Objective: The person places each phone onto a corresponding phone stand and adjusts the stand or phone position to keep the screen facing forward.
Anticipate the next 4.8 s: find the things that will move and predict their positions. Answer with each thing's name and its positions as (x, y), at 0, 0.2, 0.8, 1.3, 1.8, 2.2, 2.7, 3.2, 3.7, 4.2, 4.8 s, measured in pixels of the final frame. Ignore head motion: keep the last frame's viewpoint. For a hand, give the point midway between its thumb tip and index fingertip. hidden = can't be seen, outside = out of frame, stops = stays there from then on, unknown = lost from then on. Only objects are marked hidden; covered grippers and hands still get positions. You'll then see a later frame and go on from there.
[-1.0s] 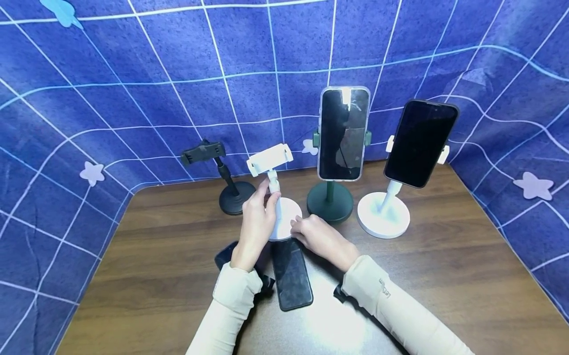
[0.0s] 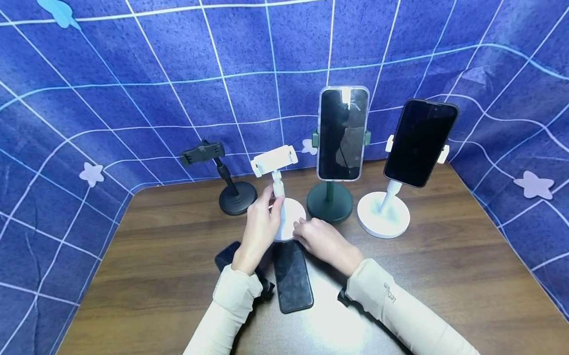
black smartphone: (293, 277) (293, 277) (293, 277) (293, 277) (293, 277) (293, 277) (292, 275) (292, 276) (291, 276) (290, 271) (284, 259)
left hand: (274, 191) (275, 197) (275, 214) (274, 223) (272, 234) (270, 245) (272, 247) (273, 247) (269, 245) (274, 238) (263, 227)
right hand: (289, 238) (289, 238) (289, 244) (295, 252) (297, 263) (299, 277) (298, 282) (298, 286) (295, 287) (297, 285) (290, 266)

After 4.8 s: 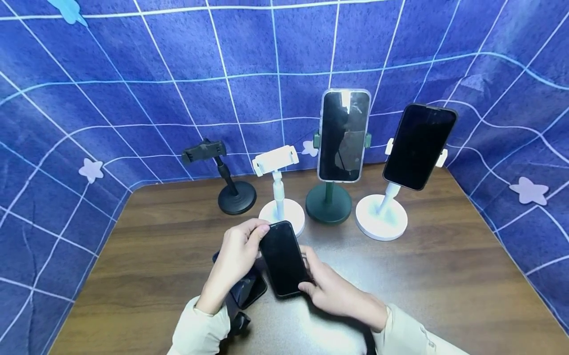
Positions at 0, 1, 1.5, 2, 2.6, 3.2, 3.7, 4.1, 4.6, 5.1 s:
black smartphone: (284, 258) (280, 221) (289, 197) (298, 177) (308, 171) (294, 165) (292, 164) (298, 170) (312, 175) (309, 180)
left hand: (263, 226) (265, 191) (277, 211) (280, 212) (288, 211) (277, 208) (277, 209) (281, 213) (289, 214) (291, 214)
right hand: (289, 266) (288, 224) (298, 203) (305, 186) (315, 182) (302, 195) (300, 200) (304, 202) (316, 192) (315, 194)

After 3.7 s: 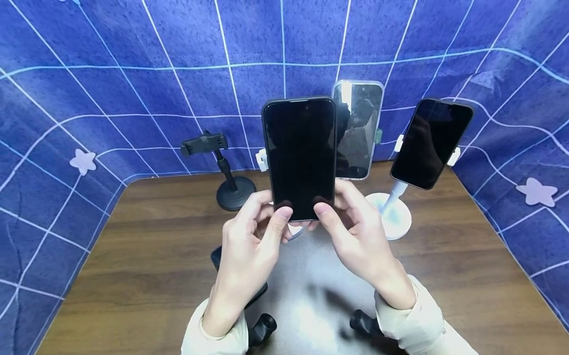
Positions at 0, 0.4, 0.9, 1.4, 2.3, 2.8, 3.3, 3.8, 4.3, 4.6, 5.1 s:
black smartphone: (301, 159) (307, 164) (322, 171) (318, 176) (294, 193) (289, 193) (274, 187) (275, 185) (281, 179) (282, 181) (286, 186)
left hand: (283, 206) (287, 210) (295, 211) (298, 211) (276, 200) (270, 201) (257, 196) (259, 192) (278, 198) (274, 199) (274, 201)
right hand: (308, 196) (312, 199) (325, 188) (324, 191) (305, 207) (301, 209) (293, 217) stops

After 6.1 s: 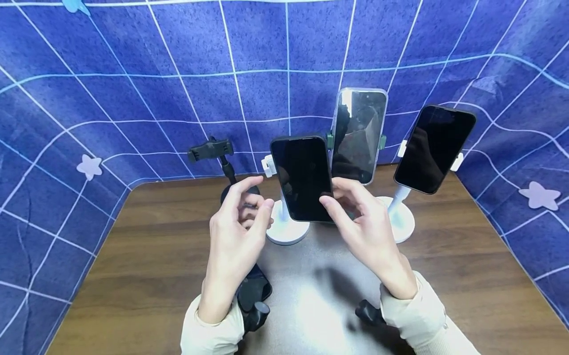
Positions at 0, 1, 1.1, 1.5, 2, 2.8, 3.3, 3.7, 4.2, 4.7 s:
black smartphone: (304, 178) (302, 160) (299, 160) (290, 163) (288, 161) (285, 159) (275, 162) stops
left hand: (262, 191) (254, 173) (255, 169) (265, 162) (266, 162) (269, 159) (262, 163) stops
right hand: (321, 193) (318, 176) (315, 175) (305, 176) (303, 174) (297, 171) (288, 173) (286, 175) (292, 168) (292, 170)

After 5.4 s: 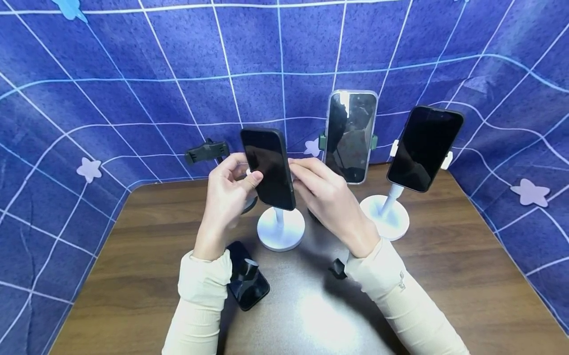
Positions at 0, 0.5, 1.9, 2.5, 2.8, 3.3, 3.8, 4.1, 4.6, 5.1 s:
right hand: (284, 173) (287, 174) (295, 178) (290, 173) (288, 168) stops

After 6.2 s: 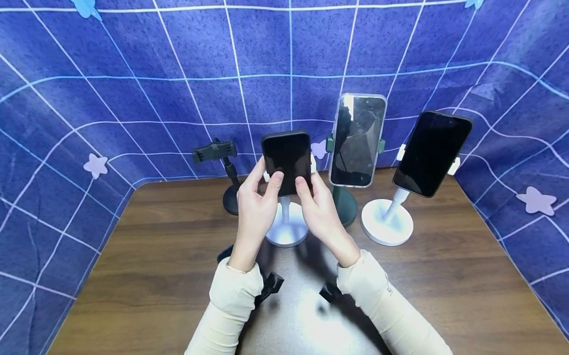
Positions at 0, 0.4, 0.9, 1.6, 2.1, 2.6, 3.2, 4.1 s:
left hand: (271, 162) (273, 183) (257, 204) (226, 198) (223, 194) (223, 186) (224, 182) (224, 174)
right hand: (291, 174) (292, 199) (270, 225) (244, 222) (239, 217) (236, 214) (238, 210) (239, 208)

